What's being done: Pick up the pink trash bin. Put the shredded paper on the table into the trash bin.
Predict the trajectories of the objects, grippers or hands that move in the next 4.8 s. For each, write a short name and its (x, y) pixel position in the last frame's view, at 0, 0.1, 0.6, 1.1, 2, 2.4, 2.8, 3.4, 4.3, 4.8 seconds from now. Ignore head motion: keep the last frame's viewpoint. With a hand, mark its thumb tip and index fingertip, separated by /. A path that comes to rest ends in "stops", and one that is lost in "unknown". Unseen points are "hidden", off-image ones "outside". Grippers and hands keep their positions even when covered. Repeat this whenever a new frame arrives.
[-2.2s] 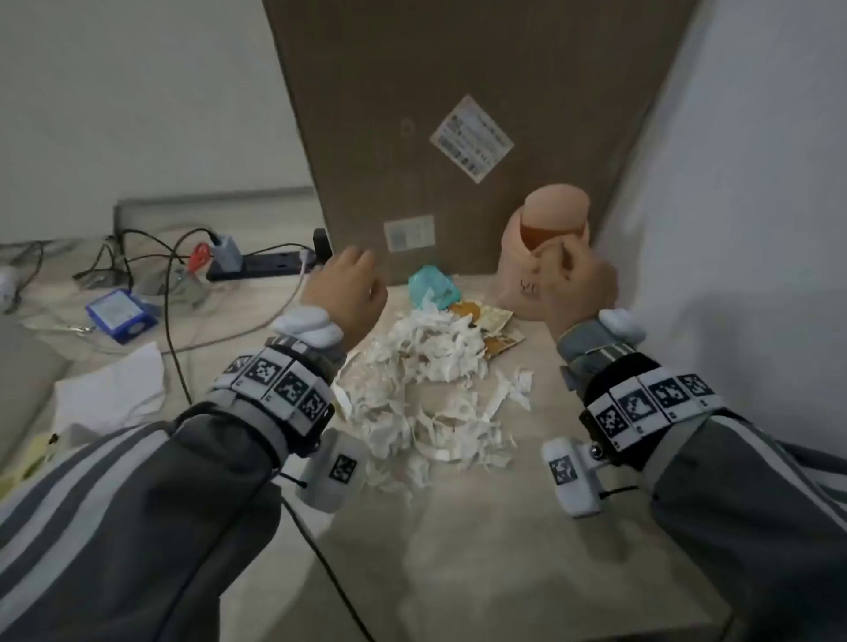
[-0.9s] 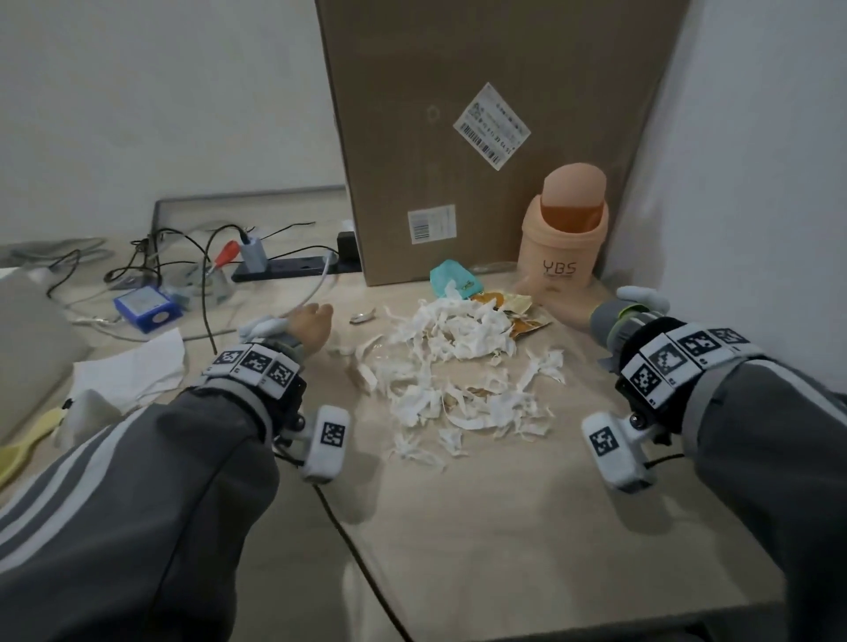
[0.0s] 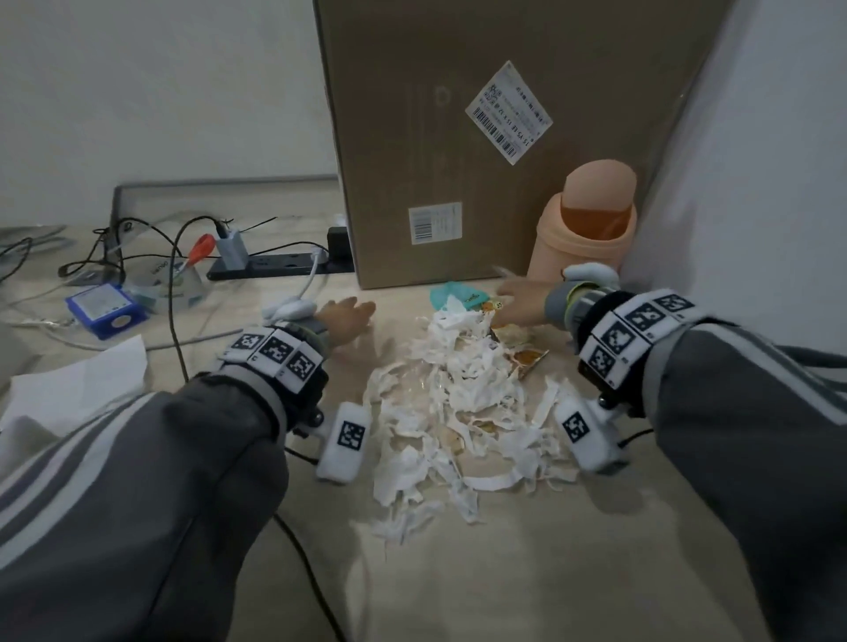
pink trash bin: (585, 233) (585, 233) (585, 233) (581, 249) (490, 251) (376, 255) (343, 271) (352, 286) (364, 296) (375, 300)
pile of shredded white paper: (463, 404) (462, 404) (484, 429) (466, 445) stops
beige and orange snack wrapper: (527, 359) (526, 358) (533, 409) stops
orange and gold snack wrapper: (500, 324) (496, 328) (509, 369) (512, 383) stops
teal plastic piece: (458, 295) (458, 295) (457, 319) stops
left hand: (364, 311)/(354, 312) (379, 323)/(371, 321) (455, 332)/(450, 353) (397, 300)/(411, 305) (509, 353)/(395, 198) (432, 342)/(293, 238) (391, 345)/(271, 268) (396, 360)/(276, 280) (398, 368)/(286, 282) (403, 378)/(303, 284)
right hand: (491, 321)/(499, 294) (486, 336)/(493, 317) (502, 340)/(501, 346) (590, 227)/(602, 235) (531, 262)/(522, 228) (588, 252)/(585, 242) (566, 290)/(561, 283) (493, 360)/(491, 351) (512, 351)/(501, 340) (498, 365)/(499, 342)

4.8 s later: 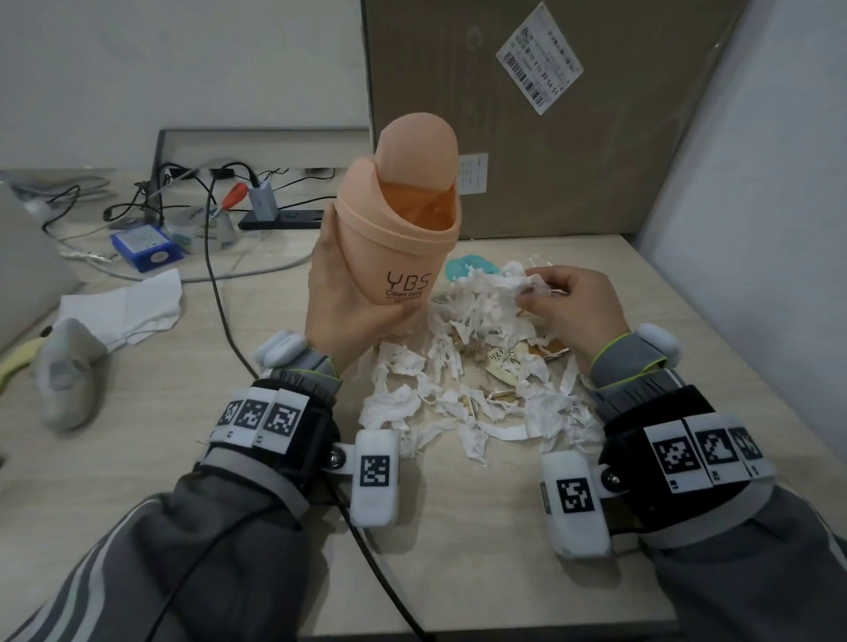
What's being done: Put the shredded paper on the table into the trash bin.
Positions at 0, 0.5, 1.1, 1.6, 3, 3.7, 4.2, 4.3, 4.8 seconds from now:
pink trash bin: (400, 228) (445, 246) (452, 245) (420, 232) (420, 233) (417, 234) (411, 232) (411, 232) (433, 236)
small clump of white paper shreds: (513, 283) (517, 243) hidden hidden hidden hidden hidden hidden hidden
beige and orange snack wrapper: (513, 360) (513, 360) (513, 360) (508, 359) (525, 302) (525, 309) (540, 248) (551, 230) (519, 224)
left hand: (424, 295)/(333, 205) (451, 320)/(379, 206) (457, 323)/(383, 208) (437, 300)/(344, 207) (439, 302)/(349, 208) (435, 302)/(343, 208) (433, 297)/(340, 208) (433, 297)/(341, 208) (450, 309)/(363, 205)
right hand: (517, 297)/(519, 275) (529, 244)/(536, 217) (538, 241)/(489, 243) (490, 356)/(497, 308) (537, 285)/(534, 284) (573, 294)/(557, 286) (595, 247)/(593, 229) (602, 237)/(607, 219) (575, 232)/(588, 200)

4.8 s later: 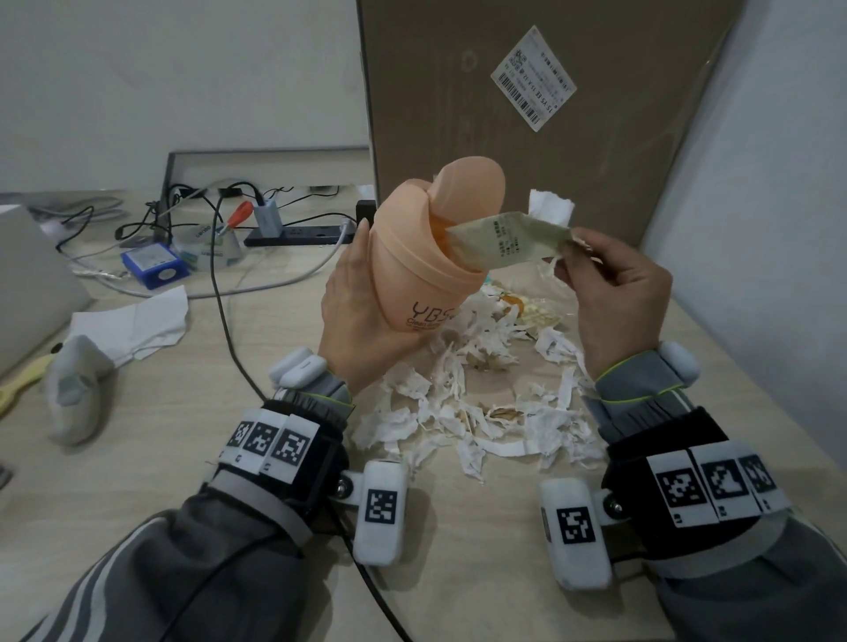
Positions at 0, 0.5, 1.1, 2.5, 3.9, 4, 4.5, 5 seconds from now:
pink trash bin: (429, 252) (456, 264) (452, 261) (419, 247) (447, 262) (443, 260) stops
beige and orange snack wrapper: (510, 240) (495, 275) hidden hidden hidden hidden hidden hidden
clear plastic wrapper: hidden hidden hidden (504, 284) (536, 258) (533, 251) (526, 235) (496, 261)
left hand: (447, 323)/(361, 223) (465, 339)/(391, 223) (461, 334)/(384, 223) (441, 312)/(346, 226) (459, 333)/(382, 228) (455, 332)/(379, 228) stops
right hand: (568, 246)/(579, 214) (523, 274)/(507, 254) (528, 260)/(516, 251) (531, 300)/(527, 280) (504, 274)/(489, 268) (509, 271)/(501, 271) (539, 253)/(564, 209) (513, 277)/(510, 245)

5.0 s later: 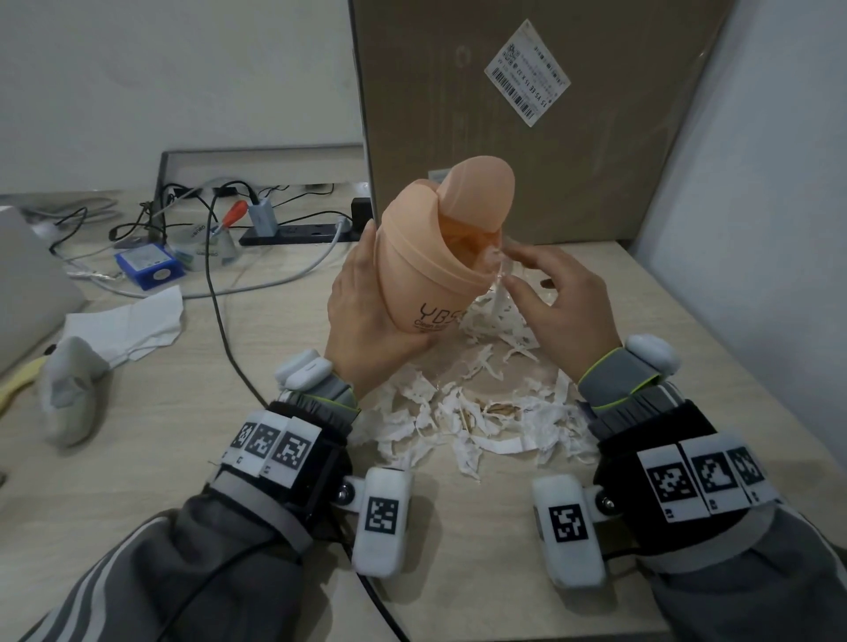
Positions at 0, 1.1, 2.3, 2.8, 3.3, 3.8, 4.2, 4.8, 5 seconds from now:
pink trash bin: (437, 252) (457, 264) (415, 240) stops
clear plastic wrapper: (491, 257) (494, 270) (451, 237) (451, 237) (451, 237) (451, 237) (451, 237) (451, 237) hidden
orange and gold snack wrapper: (521, 301) (521, 301) (521, 301) (521, 301) (522, 304) (523, 300) (529, 277) (525, 242) (502, 249)
left hand: (448, 328)/(366, 223) (466, 339)/(397, 223) (439, 308)/(339, 221) (442, 308)/(340, 221) (444, 309)/(344, 222) (445, 309)/(346, 223) (441, 309)/(345, 223) (437, 307)/(342, 222) (440, 310)/(350, 220)
right hand: (508, 273)/(505, 240) (502, 272)/(501, 264) (542, 337)/(568, 320) (524, 337)/(533, 298) (517, 327)/(533, 337) (524, 327)/(531, 341) (546, 299)/(544, 291) (566, 257)/(557, 249) (560, 255)/(549, 246)

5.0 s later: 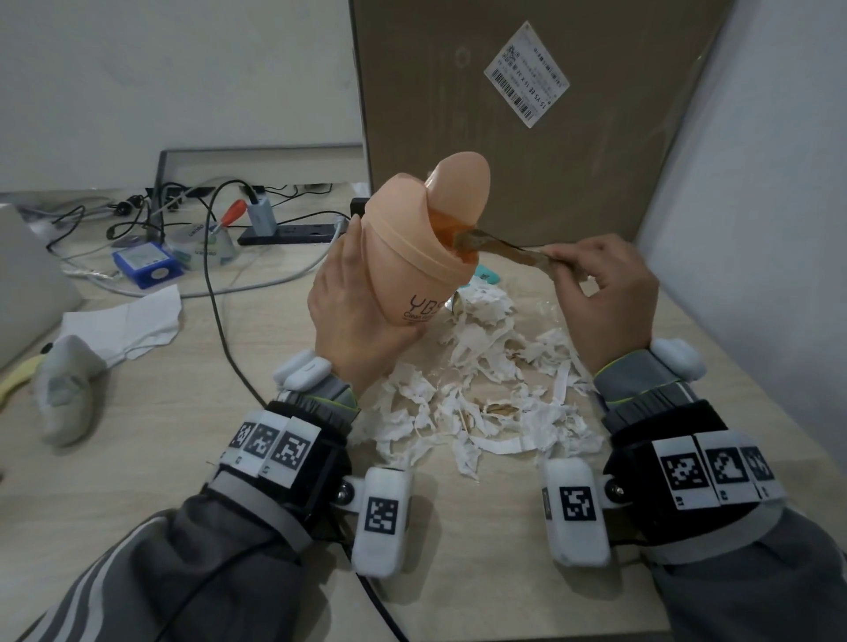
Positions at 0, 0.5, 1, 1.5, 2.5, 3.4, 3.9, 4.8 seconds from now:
pink trash bin: (418, 245) (450, 258) (458, 264) (440, 254) (420, 245) (423, 249) (431, 254) (451, 259)
orange and gold snack wrapper: (503, 248) (507, 261) (494, 279) (466, 256) (466, 256) (466, 256) (466, 256) hidden
crumpled wad of white paper shreds: hidden hidden hidden hidden (512, 341) (516, 306) (539, 245) (488, 262)
left hand: (440, 310)/(350, 219) (449, 333)/(382, 223) (466, 334)/(401, 226) (453, 327)/(372, 224) (440, 312)/(346, 224) (437, 318)/(352, 226) (445, 325)/(365, 226) (465, 335)/(386, 228)
right hand: (560, 255)/(548, 246) (530, 262)/(527, 247) (506, 277)/(502, 264) (564, 246)/(549, 250) (503, 340)/(504, 334) (533, 299)/(521, 289) (558, 252)/(561, 234) (536, 251)/(517, 256)

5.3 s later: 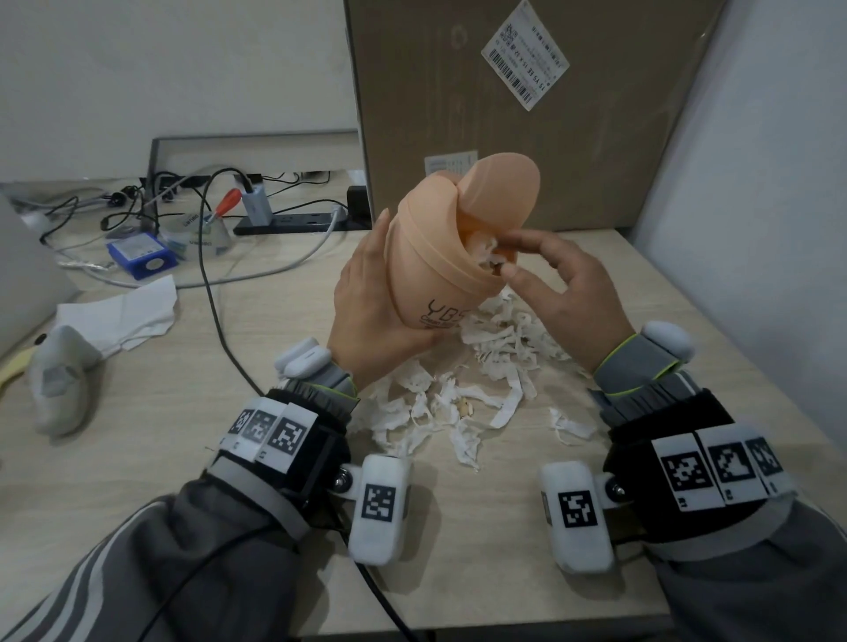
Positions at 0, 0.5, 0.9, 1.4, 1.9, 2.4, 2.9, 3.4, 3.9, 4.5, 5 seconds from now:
pink trash bin: (450, 245) (446, 246) (393, 223) (321, 235) (290, 232) (294, 233) (263, 223) (233, 220) (301, 229) (330, 235) (336, 237)
pile of shredded white paper: (486, 367) (486, 367) (486, 367) (470, 342) (461, 324) (501, 323) (497, 328) (499, 334) (461, 344) (489, 331) (478, 326)
left hand: (462, 321)/(382, 210) (459, 320)/(380, 212) (427, 293)/(321, 208) (361, 293)/(246, 225) (334, 288)/(214, 223) (339, 292)/(218, 224) (313, 282)/(188, 227) (283, 281)/(159, 231) (335, 292)/(228, 219) (359, 299)/(260, 225) (364, 303)/(267, 224)
right hand: (505, 262)/(498, 234) (507, 258)/(482, 255) (502, 284)/(489, 299) (418, 393)/(391, 392) (410, 352)/(387, 341) (413, 345)/(415, 316) (400, 309)/(368, 330) (358, 295)/(358, 300) (489, 261)/(464, 268) (521, 335)/(523, 397) (538, 304)/(515, 334)

